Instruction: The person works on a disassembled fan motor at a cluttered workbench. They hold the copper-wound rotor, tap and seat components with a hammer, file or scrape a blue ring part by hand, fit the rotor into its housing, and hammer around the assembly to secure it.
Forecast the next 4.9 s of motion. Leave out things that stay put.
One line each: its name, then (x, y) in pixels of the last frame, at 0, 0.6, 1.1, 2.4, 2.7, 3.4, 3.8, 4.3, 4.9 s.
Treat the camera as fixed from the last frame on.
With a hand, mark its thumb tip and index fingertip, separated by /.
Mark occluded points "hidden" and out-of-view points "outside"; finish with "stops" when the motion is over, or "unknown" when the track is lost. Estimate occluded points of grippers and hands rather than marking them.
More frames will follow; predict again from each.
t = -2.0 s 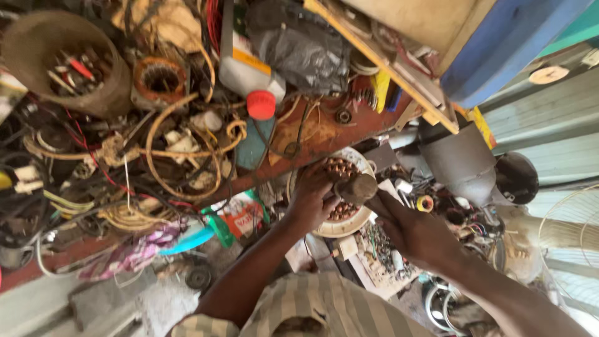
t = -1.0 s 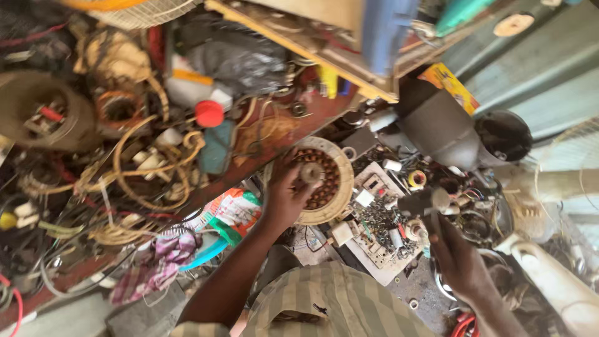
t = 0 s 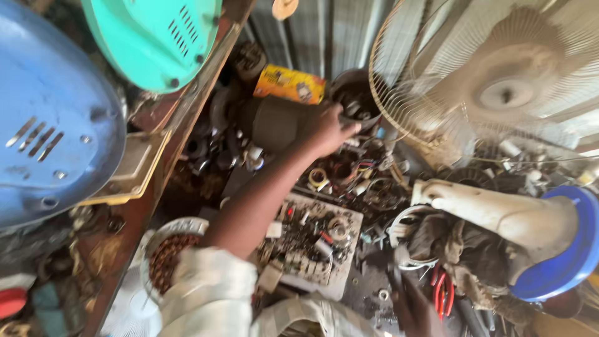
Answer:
copper-wound fan motor on white round housing: (178, 260) (178, 260) (186, 265) (350, 266) (331, 249) (226, 271) (215, 268) (201, 265) (202, 263)
short hammer with brown handle: (393, 269) (328, 167) (339, 179) stops
left hand: (363, 126)/(343, 111) (163, 314)/(147, 306) (141, 274)/(164, 263) (269, 304)/(265, 282) (255, 282)/(258, 263) (180, 278)/(187, 267) (180, 275)/(189, 271) (166, 265)/(178, 265) (166, 256)/(163, 244)
right hand: (390, 284)/(399, 261) (327, 183)/(298, 173) (245, 227)/(243, 214) (390, 259)/(412, 206) (381, 221)/(389, 203) (268, 249)/(261, 237) (246, 246)/(243, 237) (233, 247)/(232, 234) (248, 261)/(193, 253)

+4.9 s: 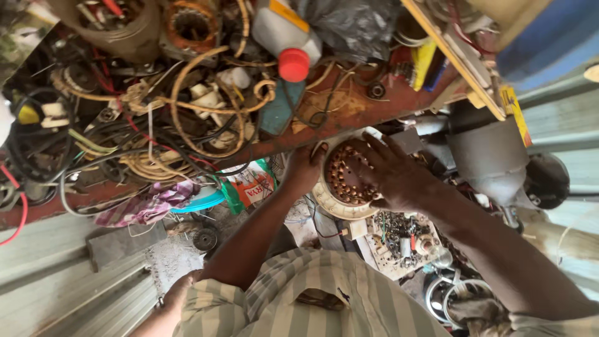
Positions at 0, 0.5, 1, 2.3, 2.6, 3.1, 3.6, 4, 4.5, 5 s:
copper-wound fan motor on white round housing: (351, 174) (355, 173) (361, 183) (441, 204) (437, 190) (429, 182) (432, 183) (443, 184) (441, 185) (409, 161)
left hand: (331, 139)/(331, 127) (330, 140)/(330, 136) (346, 157)/(336, 159) (447, 185)/(438, 179) (440, 167)/(425, 162) (435, 143)/(420, 140) (449, 141)/(440, 146) (467, 155)/(453, 156) (464, 169)/(454, 166) (420, 132)/(403, 135)
right hand: (370, 206)/(343, 158) (361, 185)/(384, 126) (352, 217)/(391, 156) (463, 237)/(490, 235) (467, 245)/(464, 231) (467, 216)/(440, 194) (465, 220)/(446, 208) (414, 208)/(492, 194) (405, 210)/(467, 175) (440, 206)/(442, 201)

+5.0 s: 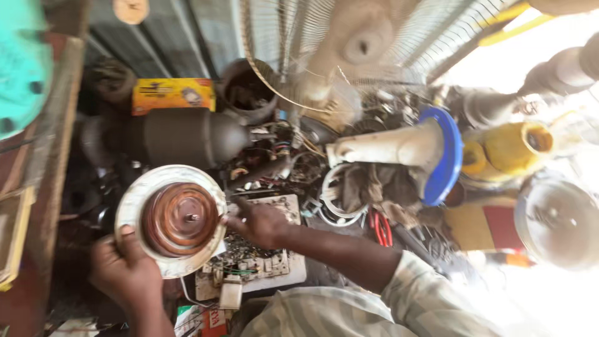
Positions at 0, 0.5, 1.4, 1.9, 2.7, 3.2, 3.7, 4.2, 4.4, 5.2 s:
copper-wound fan motor on white round housing: (175, 221) (186, 222) (251, 257) (348, 283) (354, 249) (355, 259) stops
dirty brown rag: (384, 192) (384, 192) (384, 192) (384, 192) (384, 192) (384, 192) (374, 183) (376, 177) (386, 168) (401, 176)
spoked metal motor end cover: (344, 190) (344, 190) (344, 190) (344, 190) (344, 190) (344, 190) (344, 190) (342, 185) (347, 181) (377, 179)
left hand: (127, 224)/(129, 238) (136, 222)/(136, 230) (206, 256)/(207, 261) (317, 276)/(316, 273) (326, 241)/(322, 242) (330, 229)/(317, 217) (313, 215)/(314, 210) (322, 209)/(316, 207) (322, 203)/(334, 191) (325, 199)/(323, 192)
right hand: (223, 219)/(235, 193) (251, 236)/(256, 210) (351, 265)/(351, 244) (376, 262)/(367, 251) (388, 225)/(374, 221) (379, 236)/(385, 210) (383, 205)/(377, 195) (363, 211)/(346, 192) (367, 204)/(355, 189) (386, 192)/(391, 184)

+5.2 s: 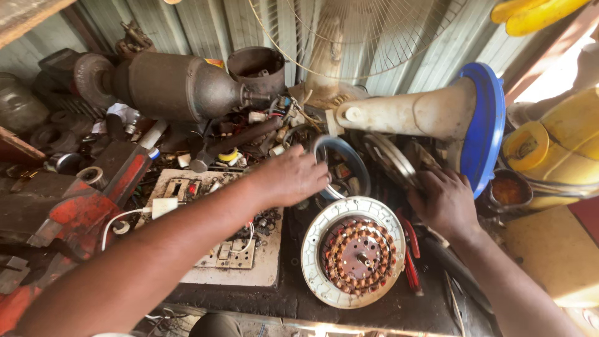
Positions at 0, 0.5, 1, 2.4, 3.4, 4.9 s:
blue metal rotor ring: (341, 168) (332, 156) (398, 259) (357, 252) (361, 252) (348, 256)
dirty brown rag: (426, 161) (415, 164) (420, 191) stops
spoked metal motor end cover: (391, 161) (377, 168) (362, 175) stops
left hand: (320, 179)/(319, 173) (299, 189)/(303, 146) (369, 276)/(371, 243) (325, 252)/(322, 226) (330, 245)/(324, 229) (312, 246)/(294, 221)
right hand: (408, 188)/(413, 175) (388, 201)/(382, 173) (414, 295)/(418, 274) (384, 285)/(394, 274) (394, 275)/(404, 267) (385, 293)/(391, 269)

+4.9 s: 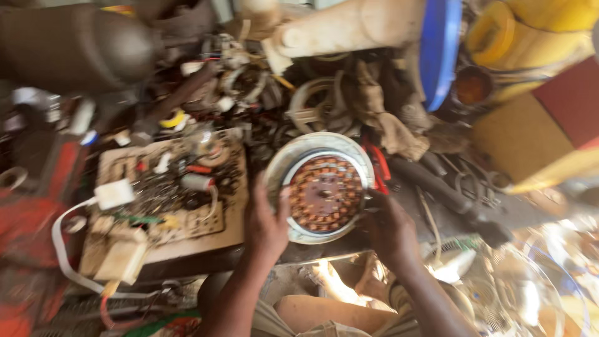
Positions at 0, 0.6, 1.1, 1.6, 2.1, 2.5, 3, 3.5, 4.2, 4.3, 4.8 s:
copper-wound fan motor on white round housing: (320, 190) (316, 190) (313, 191) (315, 192) (320, 201) (340, 222) (364, 236) (368, 237) (373, 234) (372, 234) (377, 235)
blue metal rotor ring: (324, 194) (319, 197) (316, 199) (315, 200) (323, 196) (338, 215) (360, 239) (363, 240) (367, 237) (368, 236) (372, 251)
flat metal file: hidden hidden hidden hidden (444, 165) (561, 198) (429, 254) (406, 254) (389, 234) (404, 271) (398, 255)
left hand: (285, 193)/(262, 172) (277, 203)/(260, 180) (278, 208)/(262, 184) (270, 195)/(262, 186) (277, 179)/(273, 193) (317, 209)/(300, 209) (372, 219)/(357, 205) (386, 236)/(360, 216) (391, 236)/(389, 198) (391, 235)/(390, 199) (378, 230)/(398, 203)
right hand: (365, 218)/(369, 196) (401, 197)/(405, 184) (416, 197)/(422, 186) (440, 168)/(446, 161) (466, 177)/(463, 158) (540, 249)/(542, 223) (432, 273)/(425, 264) (401, 266)/(401, 258) (392, 260)/(393, 238) (403, 272)/(395, 263) (390, 267)/(393, 253)

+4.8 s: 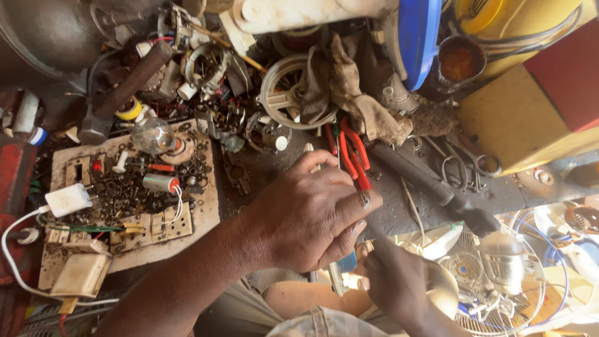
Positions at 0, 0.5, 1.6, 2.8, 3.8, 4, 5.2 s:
copper-wound fan motor on white round housing: (333, 264) (330, 265) (327, 224) (323, 227) (324, 223) (322, 222) (317, 221)
blue metal rotor ring: (346, 255) (344, 256) hidden (334, 226) (335, 223) (333, 222) (329, 225)
flat metal file: (380, 246) (390, 264) (376, 241) (397, 282) (400, 297) (391, 241) (385, 245)
left hand: (354, 230)/(375, 200) (354, 234)/(363, 205) (364, 237)/(379, 212) (356, 243)/(375, 201) (353, 246)/(369, 204) (360, 251)/(369, 192) (357, 272)/(372, 208)
right hand: (372, 259)/(375, 244) (380, 270)/(381, 257) (381, 262)/(383, 260) (384, 281)/(388, 272) (384, 270)/(386, 266) (381, 265)/(383, 257) (386, 252)/(384, 244)

